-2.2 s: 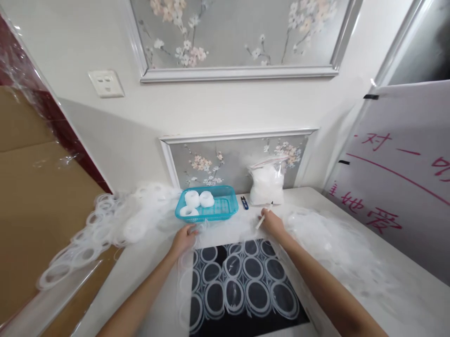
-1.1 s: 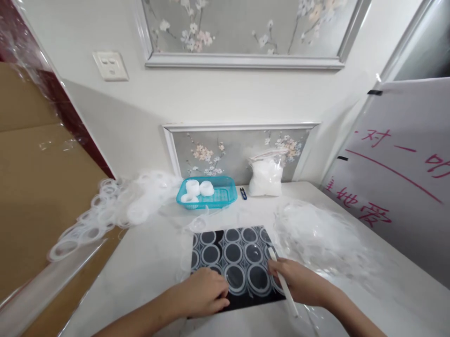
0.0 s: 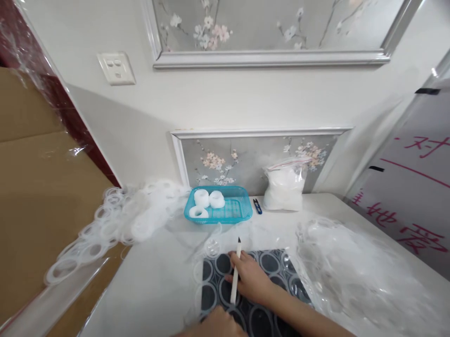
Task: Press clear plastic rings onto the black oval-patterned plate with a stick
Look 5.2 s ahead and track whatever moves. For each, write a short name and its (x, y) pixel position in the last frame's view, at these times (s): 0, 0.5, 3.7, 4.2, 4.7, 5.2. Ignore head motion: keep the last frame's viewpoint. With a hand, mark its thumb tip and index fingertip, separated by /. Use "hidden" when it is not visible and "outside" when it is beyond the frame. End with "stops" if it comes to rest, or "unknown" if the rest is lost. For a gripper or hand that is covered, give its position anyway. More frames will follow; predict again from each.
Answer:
white pen-like stick: (236, 272) (234, 269) (303, 302) (303, 303) outside outside
clear plastic sheet with white rings: (246, 283) (246, 293) (245, 290) (245, 290) (253, 286) (257, 291)
left hand: outside (216, 239)/(214, 238) unknown
right hand: (230, 277)/(230, 267) (232, 269)/(230, 266) (289, 282)/(287, 293) (290, 282)/(287, 292) outside/(324, 332) outside

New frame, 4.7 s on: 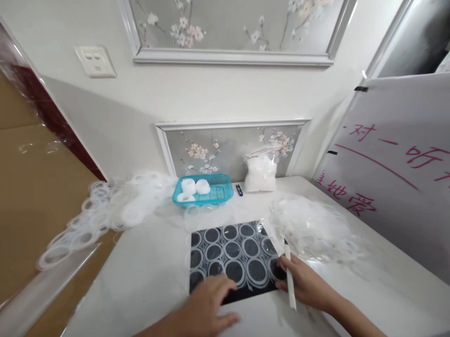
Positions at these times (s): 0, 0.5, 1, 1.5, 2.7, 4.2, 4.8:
white pen-like stick: (290, 275) (298, 286) (315, 279) (324, 287) (262, 232) (255, 204) (216, 219)
clear plastic sheet with white rings: (232, 251) (234, 253) (240, 261) (241, 269) (234, 272) (236, 256) (228, 259)
left hand: (238, 317)/(239, 291) (191, 285)/(192, 288) (186, 296)/(187, 302) (197, 324)/(196, 329) (207, 246)/(205, 246) (211, 217)/(210, 213) (197, 212)/(196, 213)
right hand: (279, 279)/(282, 272) (289, 283)/(289, 286) (301, 272)/(310, 277) (315, 292)/(321, 292) (259, 235)/(260, 232) (256, 205)/(253, 201) (217, 220)/(214, 217)

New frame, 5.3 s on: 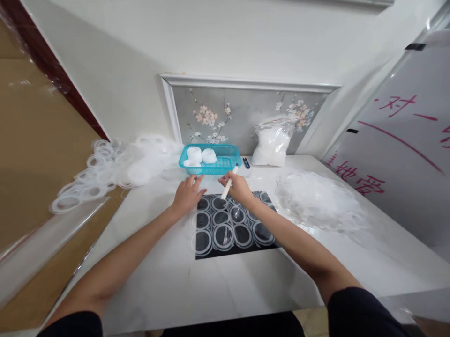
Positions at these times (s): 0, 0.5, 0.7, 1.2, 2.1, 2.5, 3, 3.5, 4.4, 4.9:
white pen-like stick: (229, 183) (228, 231) (229, 231) (228, 234) (229, 242) (228, 275) (253, 231) (248, 230) (290, 199) (246, 227)
left hand: (205, 189)/(203, 180) (203, 273)/(204, 261) (204, 274)/(205, 259) (205, 273)/(204, 257) (204, 272)/(203, 256) (201, 273)/(203, 260) (215, 273)/(215, 255) (223, 269)/(221, 251) (219, 267)/(221, 258) (222, 266)/(223, 243)
right hand: (220, 179)/(223, 182) (206, 239)/(206, 238) (207, 242)/(208, 238) (205, 251)/(209, 245) (208, 251)/(207, 252) (212, 246)/(209, 249) (232, 236)/(230, 238) (228, 240)/(228, 243) (266, 197)/(259, 197) (229, 239)/(224, 241)

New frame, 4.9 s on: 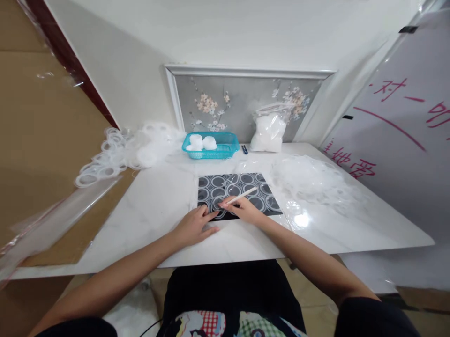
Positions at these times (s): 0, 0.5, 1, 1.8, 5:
white pen-like stick: (239, 197) (239, 202) (254, 197) (250, 221) (299, 186)
left hand: (218, 228)/(219, 213) (219, 228)/(219, 212) (227, 232)/(226, 215) (237, 230)/(236, 216) unknown
right hand: (223, 205)/(220, 209) (227, 200)/(223, 203) (240, 200)/(241, 209) (246, 201)/(241, 202) (283, 178)/(275, 179)

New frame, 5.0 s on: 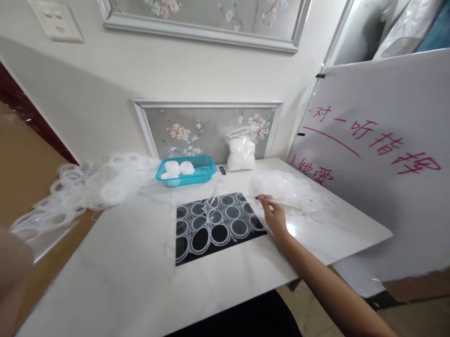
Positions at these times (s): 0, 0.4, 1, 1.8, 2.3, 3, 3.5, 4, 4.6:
white pen-like stick: (277, 203) (256, 218) (254, 225) (258, 237) (275, 218) (268, 241) (286, 179) (264, 199) (278, 181)
right hand: (261, 197)/(255, 199) (246, 217)/(250, 228) (245, 227)/(244, 233) (250, 222)/(244, 224) (266, 218)/(263, 229) (264, 235)/(256, 232) (272, 182)/(270, 183) (252, 201)/(254, 211) (267, 180)/(262, 178)

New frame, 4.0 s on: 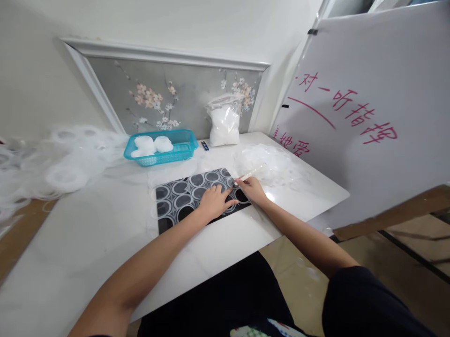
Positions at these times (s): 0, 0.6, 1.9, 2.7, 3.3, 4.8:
white pen-like stick: (247, 175) (261, 156) (227, 201) (218, 189) (220, 196) (201, 205)
left hand: (238, 202)/(232, 188) (238, 204)/(230, 189) (222, 214)/(215, 200) (206, 221)/(200, 206) (205, 226)/(201, 207) (188, 237)/(184, 219)
right hand: (236, 178)/(238, 188) (251, 155)/(245, 154) (221, 197)/(215, 198) (205, 195)/(205, 200) (205, 204)/(202, 207) (185, 215)/(182, 218)

